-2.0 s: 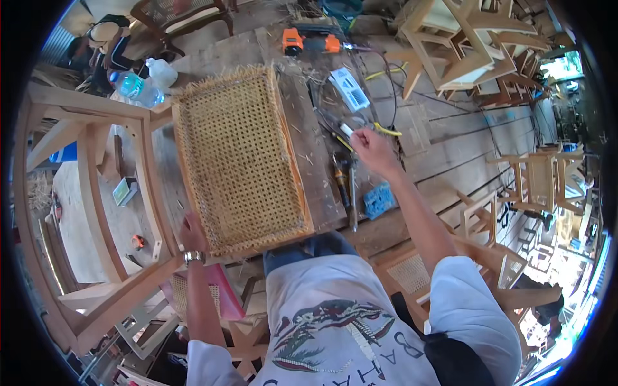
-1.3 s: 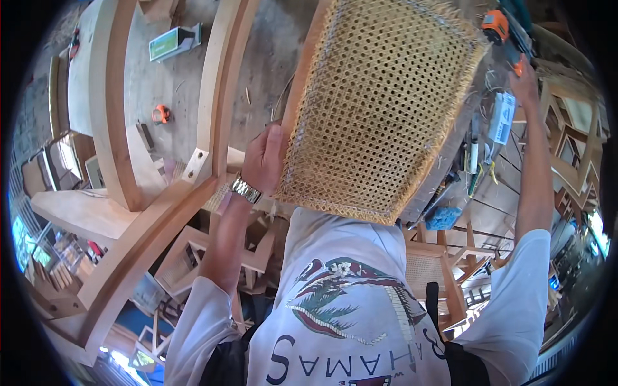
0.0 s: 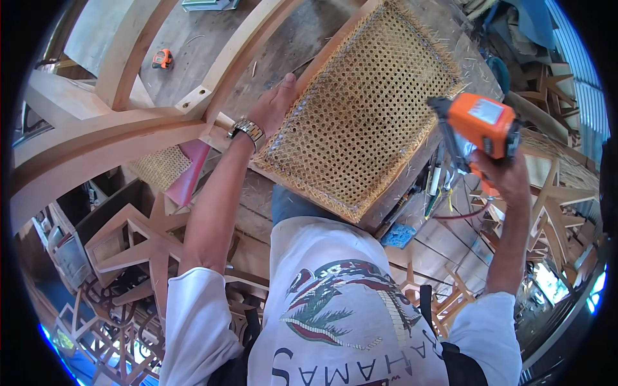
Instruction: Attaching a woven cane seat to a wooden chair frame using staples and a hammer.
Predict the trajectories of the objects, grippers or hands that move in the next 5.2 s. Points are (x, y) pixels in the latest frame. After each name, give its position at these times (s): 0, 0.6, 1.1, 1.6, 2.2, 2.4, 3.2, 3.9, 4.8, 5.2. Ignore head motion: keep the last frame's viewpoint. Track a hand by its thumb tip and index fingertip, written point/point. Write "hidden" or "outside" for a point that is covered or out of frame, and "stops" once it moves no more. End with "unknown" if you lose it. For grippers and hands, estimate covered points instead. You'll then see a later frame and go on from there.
orange pneumatic staple gun: (477, 133) (379, 95) (380, 102) (412, 105) (387, 92) (382, 89) (358, 82) (347, 88) (487, 154) (492, 104)
left hand: (291, 74)/(294, 94) (293, 71)/(296, 101) (292, 70)/(297, 102) (290, 75)/(294, 98) (292, 74)/(292, 101) (291, 74)/(293, 103) (292, 74)/(297, 101) (292, 71)/(296, 100) (260, 73)/(247, 84) (249, 71)/(241, 83)
right hand: (478, 151)/(483, 137) (379, 122)/(385, 97) (382, 128)/(385, 108) (408, 130)/(409, 112) (388, 120)/(389, 107) (384, 119)/(385, 105) (365, 117)/(366, 98) (354, 114)/(360, 102) (481, 168)/(496, 144) (482, 110)/(493, 92)

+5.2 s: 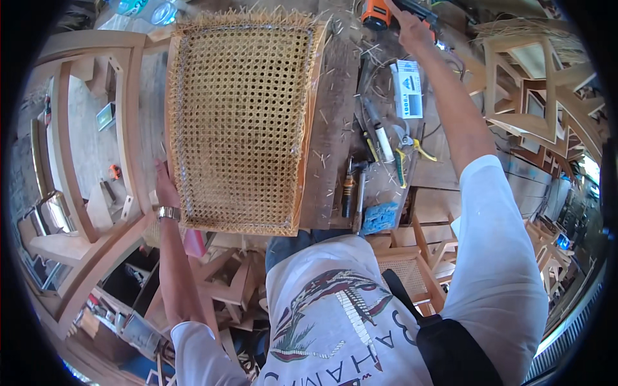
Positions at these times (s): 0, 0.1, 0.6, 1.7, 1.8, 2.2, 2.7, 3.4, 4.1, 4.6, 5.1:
metal-handled claw hammer: (361, 193) (361, 193) (361, 193) (373, 187) (370, 177) (346, 79) (335, 71) (334, 73) (332, 89) (332, 99) (330, 106)
left hand: (154, 163)/(166, 164) (152, 165)/(165, 164) (154, 163)/(174, 161) (176, 154)/(184, 153) (176, 154)/(185, 155) (173, 154)/(185, 157) (172, 154)/(183, 155) (171, 153)/(180, 156) stops
right hand: (398, 28)/outside (393, 26)/outside (372, 193)/(379, 172) (360, 206)/(362, 208) (361, 197)/(359, 201) (344, 108)/(354, 117) (338, 92)/(351, 99) (341, 93)/(351, 101) (340, 112)/(350, 119) (339, 124)/(350, 130) (338, 133)/(350, 138)

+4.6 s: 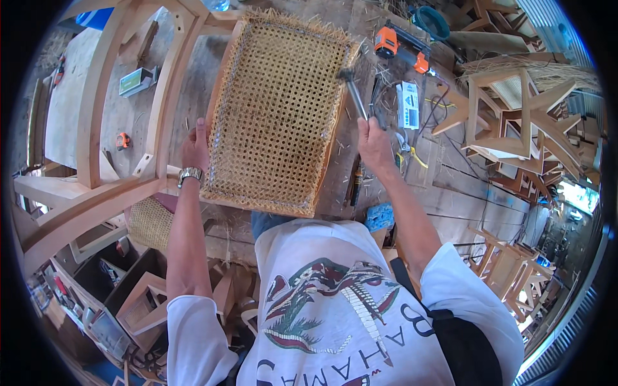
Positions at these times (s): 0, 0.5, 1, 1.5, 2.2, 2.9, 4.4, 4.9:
metal-handled claw hammer: (357, 101) (356, 106) (350, 121) (353, 138) (347, 146) (345, 152) (345, 167) (345, 176)
right hand: (361, 121)/(367, 129) (360, 128)/(367, 135) (357, 141)/(364, 146) (359, 160)/(368, 163) (354, 165)/(363, 168) (355, 170)/(364, 172) (353, 186)/(362, 188) (353, 194)/(362, 194)

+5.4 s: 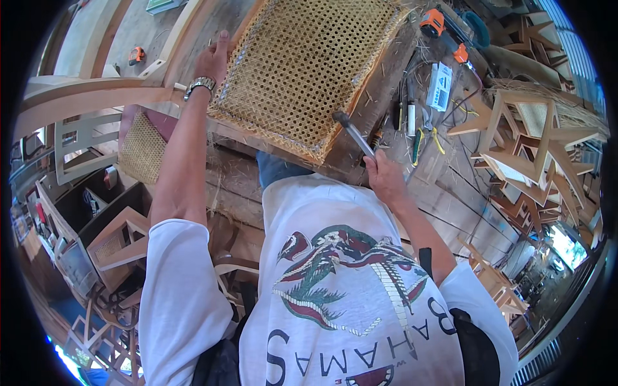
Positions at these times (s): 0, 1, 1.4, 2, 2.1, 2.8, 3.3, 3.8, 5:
metal-handled claw hammer: (358, 139) (360, 136) (365, 133) (357, 143) (352, 145) (350, 154) (357, 156) (412, 163) (393, 136)
white-handled knife: (411, 106) (411, 106) (411, 106) (411, 106) (411, 106) (411, 106) (411, 106) (411, 106) (363, 129)
left hand: (227, 32)/(226, 51) (228, 32)/(230, 48) (227, 33)/(230, 49) (227, 33)/(228, 49) (228, 32)/(230, 48) (228, 31)/(231, 46) (227, 31)/(227, 50) (331, 141)/(326, 119) (378, 134)/(372, 138)
right hand: (367, 158)/(376, 162) (366, 156)/(374, 160) (370, 154)/(377, 158) (364, 159)/(373, 163) (361, 163)/(371, 166) (359, 171)/(368, 173) (365, 173)/(374, 176) (390, 177)/(395, 188) (369, 159)/(374, 160)

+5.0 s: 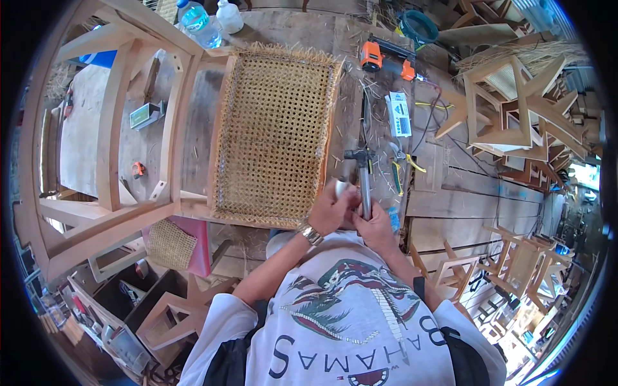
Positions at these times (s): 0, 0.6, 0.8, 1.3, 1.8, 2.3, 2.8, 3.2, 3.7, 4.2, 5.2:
metal-handled claw hammer: (365, 185) (382, 178) (379, 189) (384, 169) (382, 168) (379, 160) (380, 150) (377, 149) (373, 148) (372, 136) (349, 75)
white-handled knife: (343, 183) (320, 109) (329, 104) (333, 107) (332, 104) (336, 103) (335, 101) (341, 106) (343, 104) (345, 102) (348, 101)
left hand: (351, 190)/(349, 193) (307, 114)/(316, 124) (311, 101)/(328, 109) (328, 102)/(333, 110) (326, 101)/(320, 104) (330, 103)/(326, 107) (327, 101)/(325, 108) (333, 102)/(331, 112) (335, 102)/(332, 112) stops
right hand: (350, 213)/(356, 211) (369, 201)/(372, 210) (368, 211)/(375, 219) (376, 191)/(381, 199) (374, 190)/(381, 197) (374, 186)/(382, 192) (379, 175)/(385, 181) unknown

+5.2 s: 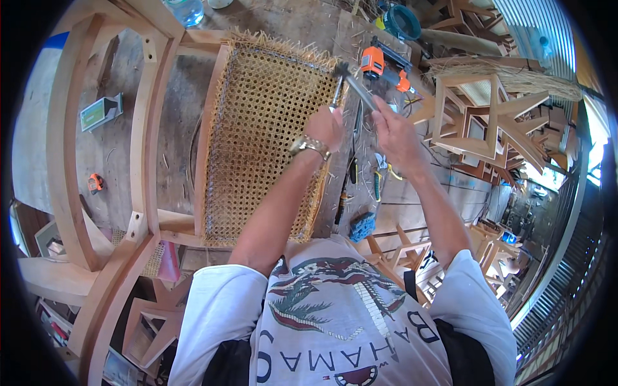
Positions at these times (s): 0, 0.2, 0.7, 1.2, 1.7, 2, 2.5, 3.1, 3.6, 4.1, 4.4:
metal-handled claw hammer: (361, 93) (379, 73) (365, 92) (375, 72) (372, 90) (369, 89) (361, 99) (371, 76) (358, 103) (365, 91) (358, 109)
left hand: (335, 108)/(327, 121) (335, 108)/(326, 121) (337, 107)/(329, 122) (335, 116)/(327, 129) (336, 112)/(325, 125) (336, 117)/(325, 129) (338, 116)/(326, 127) (337, 116)/(326, 128) (338, 118)/(327, 128) stops
right hand: (376, 115)/(377, 98) (388, 107)/(391, 86) (380, 110)/(380, 98) (391, 100)/(391, 77) (390, 118)/(387, 95) (387, 116)/(384, 92) (379, 118)/(376, 96) (387, 106)/(385, 82) (378, 118)/(374, 98) (379, 121)/(375, 100) (374, 126)/(372, 107)

